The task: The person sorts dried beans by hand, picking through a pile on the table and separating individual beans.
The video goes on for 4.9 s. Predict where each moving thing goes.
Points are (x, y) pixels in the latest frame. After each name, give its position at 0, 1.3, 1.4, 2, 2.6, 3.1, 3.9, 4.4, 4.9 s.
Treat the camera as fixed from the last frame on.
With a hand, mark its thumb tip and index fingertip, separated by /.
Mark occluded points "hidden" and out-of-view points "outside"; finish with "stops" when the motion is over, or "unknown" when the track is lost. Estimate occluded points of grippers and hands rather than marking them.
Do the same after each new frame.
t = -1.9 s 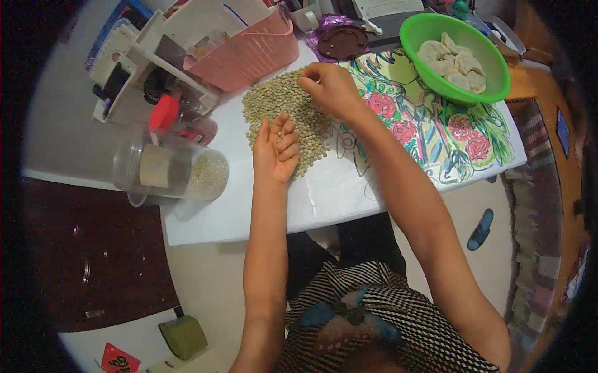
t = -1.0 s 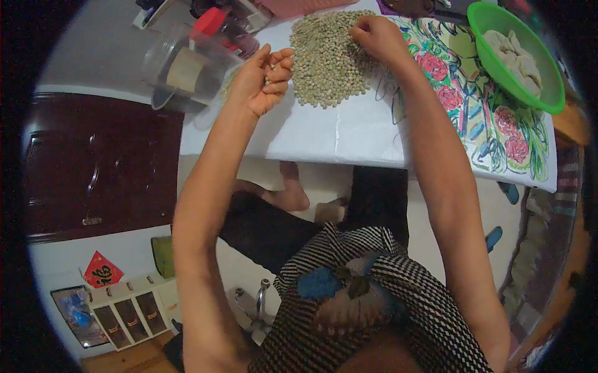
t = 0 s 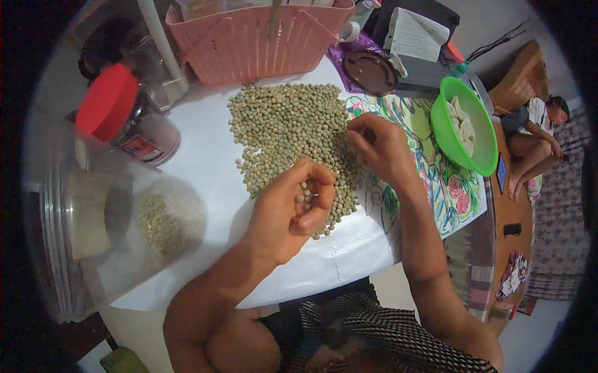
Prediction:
handful of dried green beans: (306, 195) (296, 200) (312, 186) (330, 161) (281, 203) (329, 181) (344, 192) (327, 203) (329, 210)
left hand: (302, 161)/(323, 178) (297, 166)/(316, 174) (309, 149)/(331, 158) (329, 123)/(348, 134) (274, 167)/(296, 177) (334, 151)/(354, 167) (347, 167)/(367, 181) (323, 167)/(352, 182) (336, 184)/(354, 188)
right hand: (354, 137)/(355, 131) (334, 137)/(335, 130) (329, 133)/(329, 126) (333, 125)/(330, 118) (340, 123)/(335, 119) (344, 132)/(343, 127) (332, 147)/(330, 139) (354, 135)/(349, 130) (353, 129)/(351, 125)

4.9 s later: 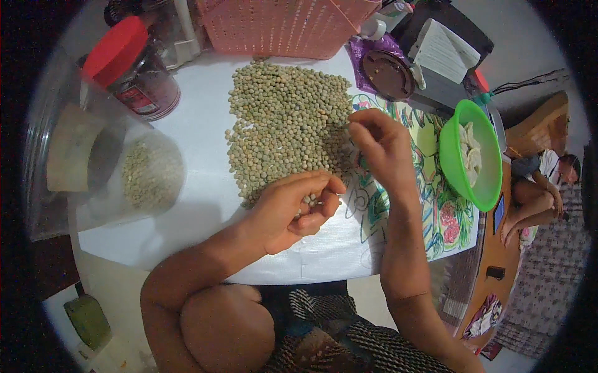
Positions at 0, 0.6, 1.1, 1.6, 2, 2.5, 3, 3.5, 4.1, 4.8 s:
handful of dried green beans: (309, 202) (307, 201) (307, 202) (309, 202) (313, 213) (313, 211) (312, 207) (320, 222) (321, 221) (315, 209)
left hand: (323, 178)/(340, 187) (321, 174)/(339, 187) (322, 174)/(340, 188) (320, 173)/(340, 192) (333, 190)/(343, 207) (331, 188)/(343, 205) (325, 177)/(342, 200) (339, 204)/(349, 220) (339, 205)/(349, 220) (330, 182)/(345, 203)
right hand: (355, 127)/(355, 123) (338, 149)/(344, 140) (346, 145)/(344, 136) (345, 153)/(343, 148) (333, 160)/(334, 147) (336, 155)/(337, 147) (350, 164)/(348, 163) (321, 163)/(319, 151) (315, 163)/(316, 153) (339, 162)/(339, 161)

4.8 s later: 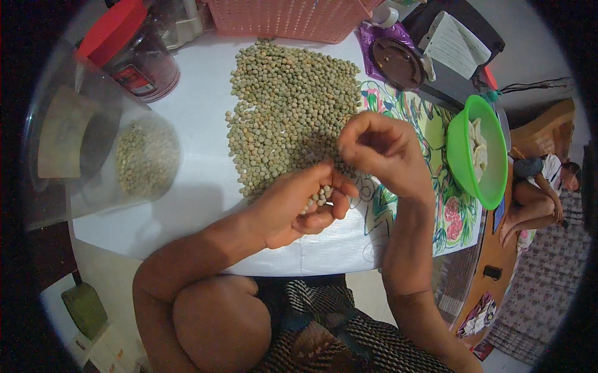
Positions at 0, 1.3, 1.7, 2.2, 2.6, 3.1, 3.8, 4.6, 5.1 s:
handful of dried green beans: (319, 198) (324, 209) (324, 207) (313, 193) (310, 192) (314, 192) (307, 189) stops
left hand: (335, 171)/(350, 192) (344, 192)/(352, 211) (343, 191)/(351, 210) (322, 158)/(342, 184) (323, 160)/(340, 185) (325, 160)/(340, 184) (314, 149)/(340, 178) (316, 158)/(334, 183) (316, 154)/(338, 178)
right hand: (345, 150)/(345, 148) (315, 151)/(314, 141) (323, 143)/(322, 133) (366, 138)/(361, 130) (395, 124)/(397, 120) (389, 153)/(391, 149) (357, 155)/(358, 152) (371, 126)/(373, 121) (363, 127)/(365, 123)

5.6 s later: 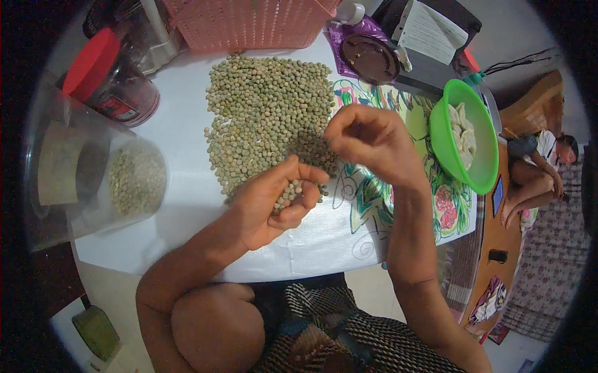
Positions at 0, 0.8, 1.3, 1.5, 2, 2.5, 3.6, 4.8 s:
right hand: (333, 139)/(332, 135) (345, 132)/(342, 123) (342, 140)/(338, 133) (345, 143)/(341, 137) (341, 144)/(339, 140) (342, 141)/(341, 136) (345, 145)/(350, 140) (348, 126)/(346, 126)

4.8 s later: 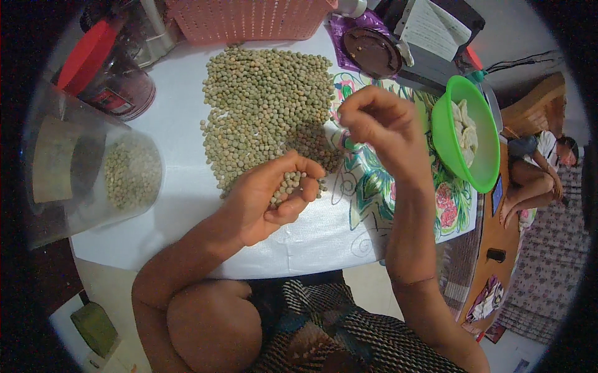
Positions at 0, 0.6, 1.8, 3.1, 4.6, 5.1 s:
right hand: (350, 120)/(348, 119) (339, 120)/(343, 113) (357, 155)/(353, 144) (341, 135)/(340, 129) (349, 125)/(349, 120) (345, 129)/(347, 125)

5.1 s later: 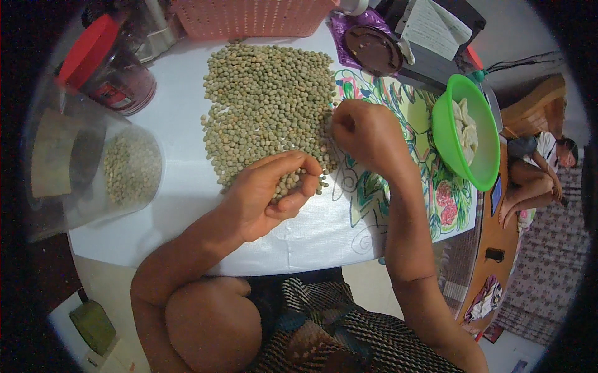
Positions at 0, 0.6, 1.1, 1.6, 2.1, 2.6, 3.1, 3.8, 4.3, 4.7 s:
left hand: (300, 155)/(311, 173) (300, 154)/(317, 169) (300, 155)/(316, 172) (302, 156)/(316, 171) (294, 147)/(316, 165) (289, 140)/(315, 165) (288, 140)/(314, 165) (288, 140)/(315, 165) (287, 140)/(314, 163) (298, 153)/(315, 165)
right hand: (346, 126)/(348, 121) (364, 98)/(357, 99) (346, 106)/(348, 98) (349, 105)/(350, 106) (343, 124)/(338, 127) (349, 167)/(351, 147) (338, 152)/(341, 141) (344, 136)/(345, 131) (331, 138)/(327, 137) (354, 130)/(356, 127)

